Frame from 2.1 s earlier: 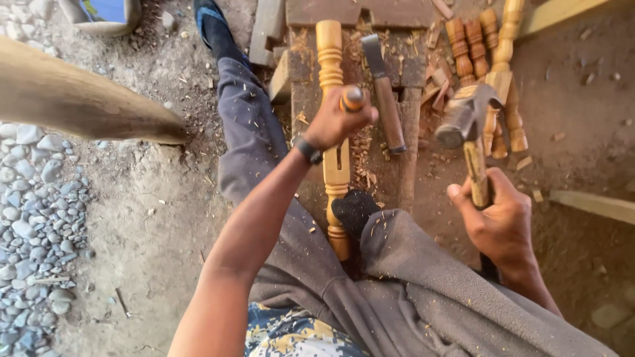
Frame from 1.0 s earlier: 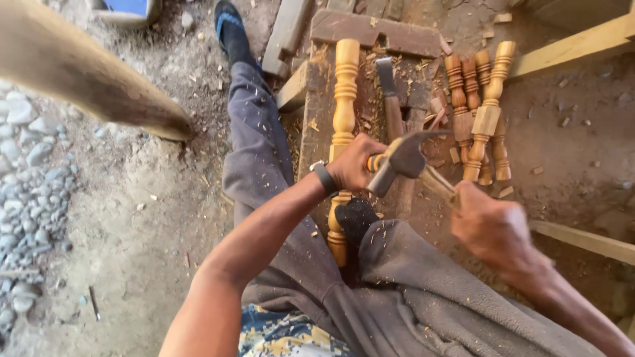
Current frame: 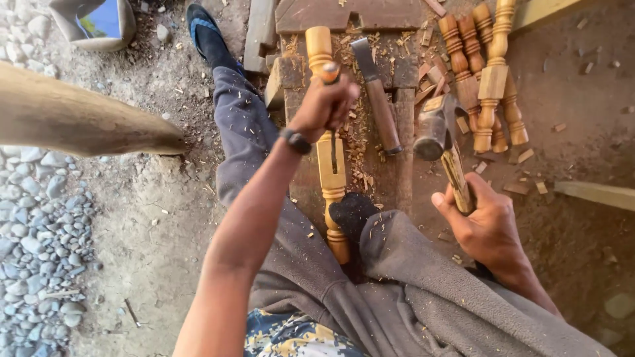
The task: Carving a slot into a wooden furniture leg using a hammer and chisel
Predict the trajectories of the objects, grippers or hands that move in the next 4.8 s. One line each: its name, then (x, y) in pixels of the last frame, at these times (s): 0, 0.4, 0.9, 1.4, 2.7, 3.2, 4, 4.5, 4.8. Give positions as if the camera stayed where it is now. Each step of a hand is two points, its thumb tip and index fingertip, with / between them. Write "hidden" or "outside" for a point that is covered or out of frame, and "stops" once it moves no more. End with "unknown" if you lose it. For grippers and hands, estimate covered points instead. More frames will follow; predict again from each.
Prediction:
claw hammer: (449, 159) (454, 157) (460, 154) (413, 156) (436, 152) (441, 152) (402, 170) (437, 146) (440, 156)
narrow chisel with orange and black handle: (331, 104) (323, 116) (341, 146) (348, 143) (318, 107) (343, 147) (344, 161) (330, 75) (331, 130)
left hand: (354, 84)/(343, 90) (353, 113)/(342, 124) (365, 147)/(350, 154) (373, 159)/(363, 155) (349, 118)/(340, 124) (366, 156)/(355, 158) (364, 169)/(366, 165) (348, 69)/(345, 76) (356, 148)/(336, 147)
right hand: (437, 200)/(452, 211) (440, 197)/(454, 206) (448, 194)/(463, 204) (445, 175)/(455, 178) (437, 190)/(447, 190) (444, 185)/(458, 195) (443, 179)/(447, 185) (433, 191)/(444, 198) (436, 194)/(445, 195)

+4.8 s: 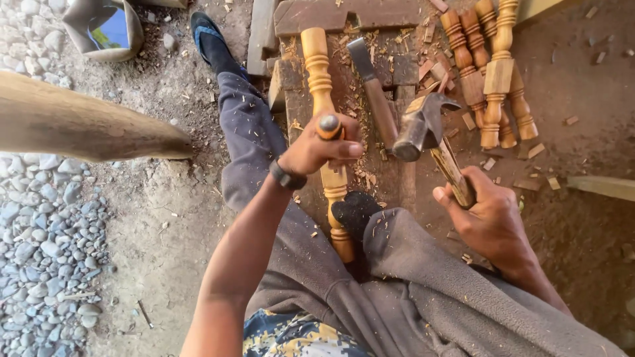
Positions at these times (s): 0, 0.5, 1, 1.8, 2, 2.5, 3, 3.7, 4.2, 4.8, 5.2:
claw hammer: (443, 156) (443, 160) (433, 169) (416, 175) (448, 173) (459, 159) (457, 165) (448, 174) (407, 159) (473, 183) (441, 177)
narrow chisel with orange and black handle: (329, 133) (356, 147) (318, 213) (304, 217) (326, 230) (322, 141) hidden (371, 164) (344, 196) (320, 224) (342, 231)
left hand: (355, 150)/(335, 149) (364, 155)/(350, 159) (370, 185)/(361, 174) (368, 182)/(367, 176) (374, 222)/(369, 214) (363, 122)/(357, 123) (357, 133)/(338, 108) (352, 142)/(349, 148) (368, 163)/(356, 162) (373, 172)/(357, 175) (380, 211)/(365, 220)
right hand: (439, 195)/(448, 196) (442, 198)/(450, 199) (470, 185)/(467, 179) (452, 190)/(456, 189) (441, 190)/(452, 194) (438, 189)/(451, 197) (441, 192)/(454, 200) (440, 194)/(450, 202) (451, 171)/(451, 173) (465, 190)/(475, 194) (441, 193)/(452, 196)

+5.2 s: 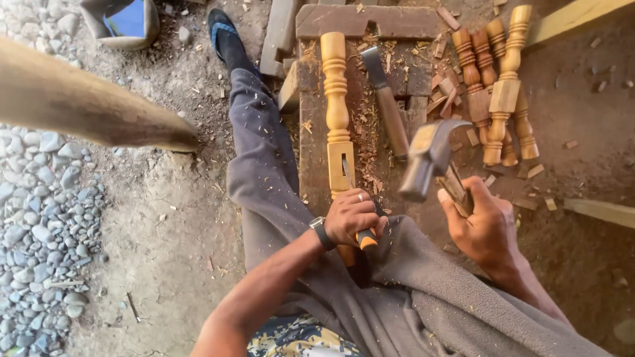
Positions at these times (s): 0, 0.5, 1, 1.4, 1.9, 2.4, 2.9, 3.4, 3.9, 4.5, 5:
claw hammer: (446, 178) (469, 168) (500, 189) (482, 183) (447, 174) (428, 164) (483, 175) (515, 181) (503, 181) (504, 175) (498, 193)
narrow chisel with orange and black handle: (359, 218) (376, 100) (343, 206) (381, 131) (403, 143) stops
wide chisel with wooden handle: (386, 102) (386, 102) (386, 102) (386, 102) (386, 102) (386, 102) (365, 104) (383, 60) (391, 128) (393, 141) (389, 157)
left hand: (386, 212)/(370, 221) (374, 175)/(352, 172) (360, 246)/(351, 246) (373, 194)/(382, 180) (338, 160)/(316, 119) (341, 152)/(321, 110) (374, 149)/(391, 139) (392, 87)/(396, 47) (407, 160)/(414, 126) (412, 169)/(411, 152) (396, 184)/(404, 165)
right hand: (446, 194)/(457, 197) (458, 196)/(471, 202) (478, 209)/(491, 215) (467, 206)/(477, 209) (443, 200)/(451, 198) (423, 189)/(431, 187) (456, 198)/(468, 207) (470, 199)/(486, 203) (461, 197)/(478, 202) (458, 193)/(476, 199) (459, 203)/(476, 208)

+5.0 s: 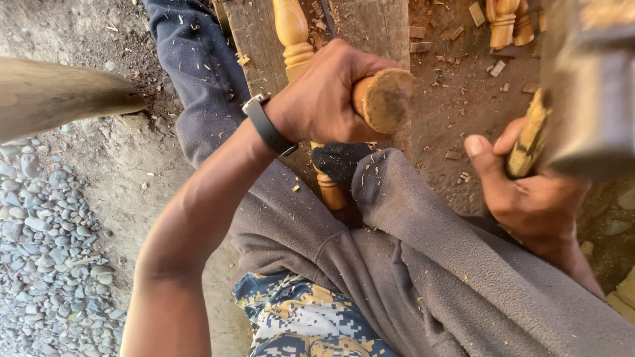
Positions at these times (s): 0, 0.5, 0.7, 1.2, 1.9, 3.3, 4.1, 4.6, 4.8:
claw hammer: (541, 119) (432, 132) (490, 143) (416, 122) (474, 107) (488, 115) (491, 115) (488, 116) (482, 118)
wide chisel with wooden handle: (371, 103) (359, 106) (360, 114) (339, 115) (355, 89) (360, 124) (366, 131) stops
left hand: (389, 130)/(398, 101) (371, 135)/(364, 117) (366, 137)/(370, 112) (353, 142)/(345, 121) (376, 112)/(364, 113) (386, 133)/(391, 115) (387, 139)/(395, 119) (389, 141)/(402, 119) (390, 140)/(403, 117)
right hand: (480, 138)/(504, 144) (481, 132)/(487, 136) (477, 130)/(497, 132) (468, 124)/(474, 130) (461, 138)/(472, 137) (478, 140)/(493, 156) (473, 143)/(488, 150) (470, 143)/(483, 150) (469, 143)/(483, 149)

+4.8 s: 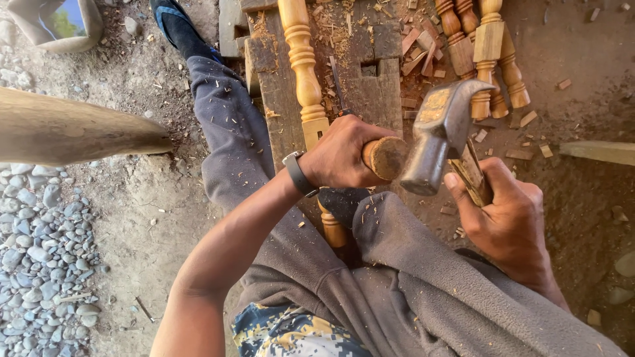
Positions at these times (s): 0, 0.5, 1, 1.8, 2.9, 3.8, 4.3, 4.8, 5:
claw hammer: (462, 161) (430, 162) (454, 189) (433, 154) (485, 172) (401, 160) (488, 147) (484, 152) (480, 154)
wide chisel with wooden handle: (373, 157) (350, 159) (351, 167) (362, 149) (371, 142) (333, 143) (346, 124) (289, 145) (282, 148)
left hand: (388, 175)/(399, 157) (372, 186)/(376, 169) (361, 189)/(360, 173) (373, 160)/(381, 148) (388, 160)/(384, 148) (360, 168)/(354, 152) (382, 158)/(376, 117) (312, 137)/(293, 123) (303, 139)/(285, 132)
right hand: (453, 180)/(464, 186) (467, 170)/(470, 167) (451, 177)/(473, 179) (441, 172)/(447, 172) (470, 171)/(483, 184) (441, 172)/(436, 167) (459, 164)/(473, 170) (457, 173)/(472, 179) (459, 174)/(472, 181)

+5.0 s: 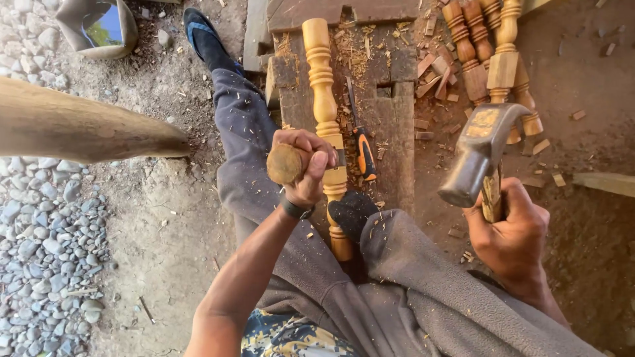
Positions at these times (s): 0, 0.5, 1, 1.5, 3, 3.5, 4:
claw hammer: (490, 180) (482, 180) (450, 180) (396, 196) (408, 168) (409, 179) (397, 206)
wide chisel with wooden handle: (301, 162) (298, 155) (312, 183) hidden (332, 135) (309, 169) hidden
left hand: (322, 155)/(305, 147) (322, 150)/(308, 140) (335, 178)/(320, 168) (352, 160)/(345, 157) (357, 144)/(350, 146) (342, 166)/(338, 158) (345, 182)/(343, 174)
right hand: (469, 198)/(482, 206) (468, 197)/(481, 208) (450, 199)/(459, 200) (445, 190)/(448, 194) (429, 197)/(434, 185) (432, 205)/(434, 190) (435, 193)/(435, 194)

